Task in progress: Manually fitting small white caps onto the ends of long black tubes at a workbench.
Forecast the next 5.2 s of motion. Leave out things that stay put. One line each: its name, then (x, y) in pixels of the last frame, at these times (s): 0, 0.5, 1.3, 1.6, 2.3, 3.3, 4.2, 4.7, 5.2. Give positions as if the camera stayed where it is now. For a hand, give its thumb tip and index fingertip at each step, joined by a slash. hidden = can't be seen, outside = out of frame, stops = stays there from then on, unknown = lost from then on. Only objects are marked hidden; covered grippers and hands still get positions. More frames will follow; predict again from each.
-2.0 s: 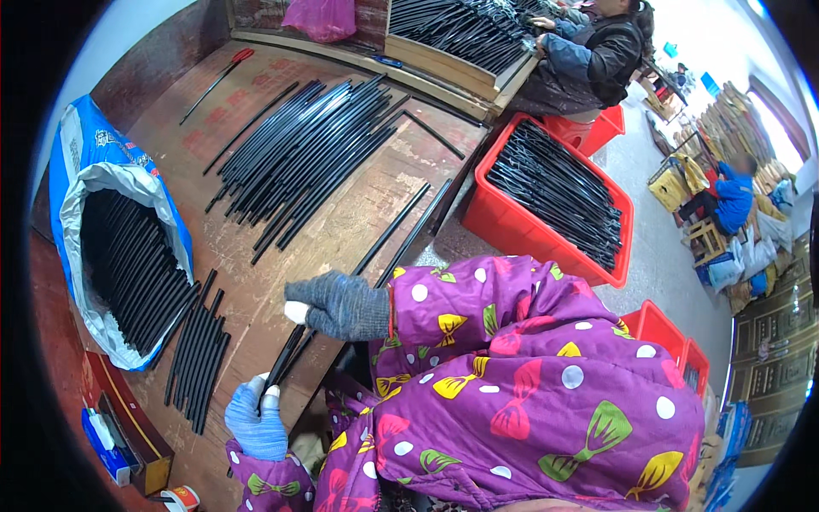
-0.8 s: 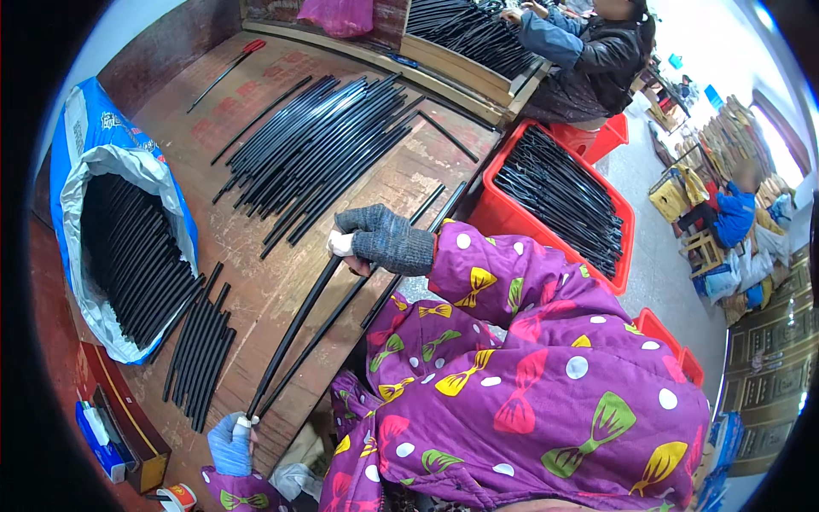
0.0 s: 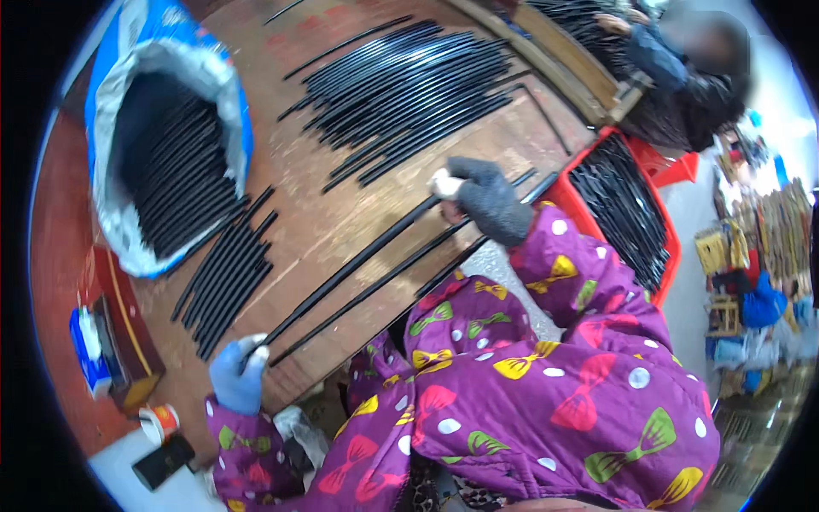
long black tube with foam sleeve: (371, 250) (375, 259) (393, 236) (401, 228) (419, 281) (401, 298) stops
long black tube with foam sleeve: (390, 274) (390, 274) (390, 274) (390, 274) (418, 286) (407, 305) stops
long black tube: hidden hidden hidden (430, 140) (430, 140) (394, 204) (359, 242) (342, 280) (340, 279)
black foam sleeve: hidden hidden hidden hidden (235, 310) (271, 304) (285, 308) (322, 291) (326, 287)
left hand: (259, 354)/(257, 342) (271, 352)/(273, 343) (264, 349)/(270, 347) (258, 348)/(262, 343) (288, 374)/(287, 364) (264, 327)/(254, 311) (284, 324)/(277, 309) (304, 321)/(301, 302) (275, 345)/(274, 335)
right hand: (439, 185)/(439, 195) (451, 179)/(447, 182) (518, 139)/(502, 132) (546, 124)/(535, 123) (505, 145)/(498, 128) (439, 194)/(408, 186) (411, 195)/(390, 168) (399, 230)/(388, 231) (457, 168)/(442, 179)

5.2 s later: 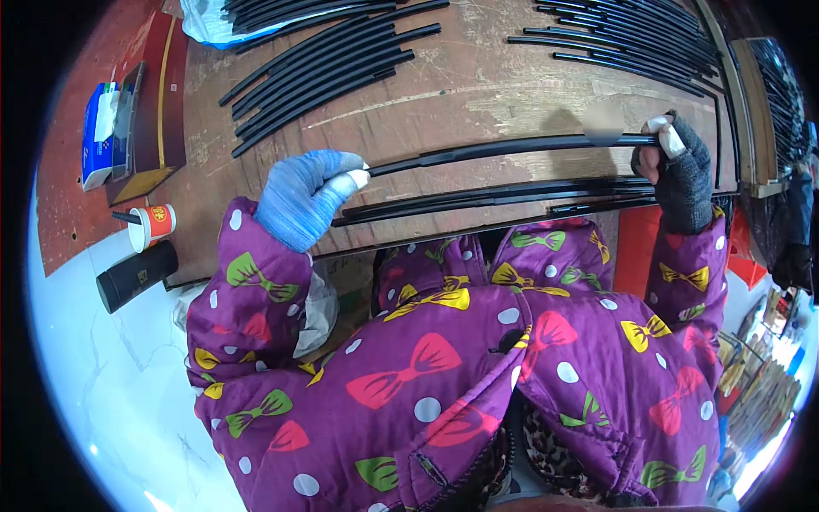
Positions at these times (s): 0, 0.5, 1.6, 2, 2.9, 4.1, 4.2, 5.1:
long black tube: (512, 146) (504, 151) (522, 171) (494, 90) stops
black foam sleeve: (502, 147) (517, 150) (522, 171) (494, 90) stops
long black tube: hidden hidden (619, 71) (630, 76) (565, 117) (531, 147) (507, 150) (513, 151)
black foam sleeve: hidden hidden (307, 108) (332, 100) (385, 124) (484, 150) (499, 149) (530, 150)
left hand: (354, 177)/(356, 164) (358, 184)/(356, 174) (321, 204)/(323, 195) (319, 121)/(316, 98) (354, 144)/(360, 123) (407, 167)/(426, 142) (427, 169)/(444, 142) (343, 182)/(345, 170)
right hand: (671, 130)/(647, 124) (666, 139)/(650, 132) (706, 167)/(700, 159) (662, 100)/(659, 76) (614, 139)/(606, 117) (608, 122)/(599, 102) (568, 144)/(555, 124) (657, 141)/(645, 141)

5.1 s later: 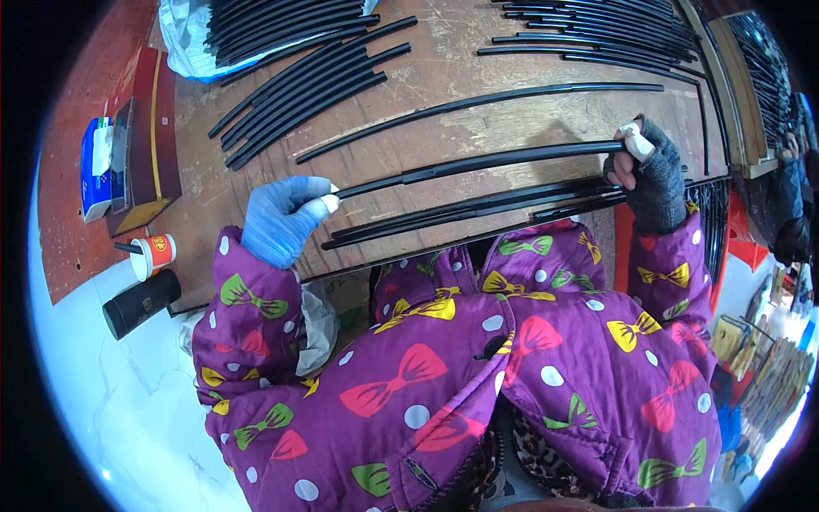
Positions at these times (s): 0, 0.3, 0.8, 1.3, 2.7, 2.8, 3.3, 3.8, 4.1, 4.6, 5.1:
long black tube: (493, 160) (500, 162) (523, 148) (518, 146) (482, 191) (482, 191) (482, 191) (482, 191) (482, 191) hidden hidden
black foam sleeve: (505, 157) (522, 157) (536, 147) (529, 145) hidden hidden hidden hidden hidden hidden hidden
long black tube: hidden hidden hidden (628, 61) (609, 85) (594, 86) (570, 111) (525, 119) (507, 119) (465, 161) (486, 146)
black foam sleeve: hidden hidden hidden (302, 117) (326, 125) (339, 124) (375, 131) (403, 145) (396, 154) (458, 162) (513, 141)
left hand: (330, 203)/(332, 192) (338, 203)/(341, 190) (307, 208)/(310, 199) (305, 207)/(309, 197) (303, 144)/(299, 125) (308, 147)/(304, 129) (331, 164)/(329, 141) (357, 168)/(358, 142) (356, 182)/(353, 155) (391, 187)/(396, 165) (324, 198)/(324, 191)
right hand: (636, 135)/(624, 135) (635, 138)/(625, 139) (704, 134)/(679, 124) (688, 125)/(682, 118) (626, 95)/(608, 69) (613, 101)/(594, 73) (594, 131)/(582, 103) (563, 115)/(550, 83) (664, 84)/(647, 70) (532, 147)/(514, 133) (631, 113)/(615, 115)

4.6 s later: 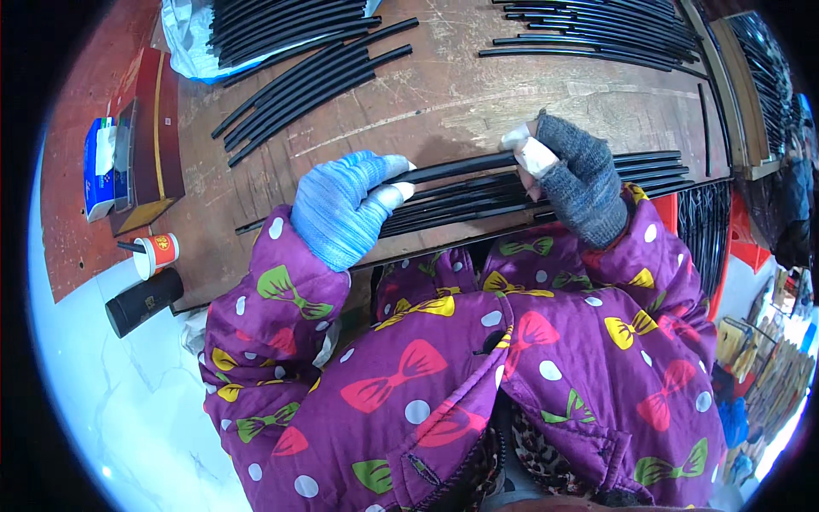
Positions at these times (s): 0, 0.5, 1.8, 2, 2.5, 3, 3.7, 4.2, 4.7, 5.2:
long black tube: (467, 165) (488, 149) (513, 122) (517, 124) (508, 123) (513, 131) (513, 132) (514, 137) (493, 167) (482, 160)
black foam sleeve: (461, 166) (514, 144) (503, 124) (508, 126) (495, 127) (500, 135) (513, 132) (514, 137) (493, 167) (482, 160)
left hand: (394, 191)/(398, 169) (327, 200)/(326, 193) (305, 181)/(308, 172) (318, 188)/(312, 165) (304, 191)/(305, 181) (302, 197)/(301, 191) (301, 201)/(301, 201) (294, 211)/(295, 209) (313, 214)/(310, 208) (292, 146)/(286, 128)
right hand: (534, 153)/(516, 138) (633, 117)/(616, 119) (614, 107)/(604, 116) (607, 105)/(596, 109) (605, 106)/(594, 106) (613, 114)/(603, 117) (625, 114)/(615, 120) (682, 121)/(674, 124) (654, 122)/(656, 107) (613, 73)/(606, 54)

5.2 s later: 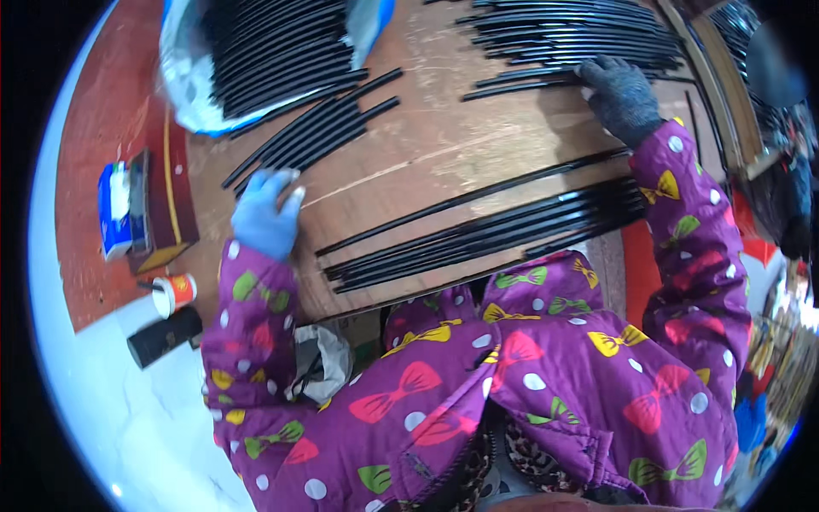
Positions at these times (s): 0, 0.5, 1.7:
long black tube: (557, 82) (543, 106) (513, 173)
black foam sleeve: (307, 163) (323, 165) (385, 202)
left hand: (298, 191)/(292, 174) (308, 183)/(304, 166) (372, 218)/(373, 198)
right hand: (594, 94)/(585, 75) (576, 116)/(555, 93) (542, 174)/(522, 152)

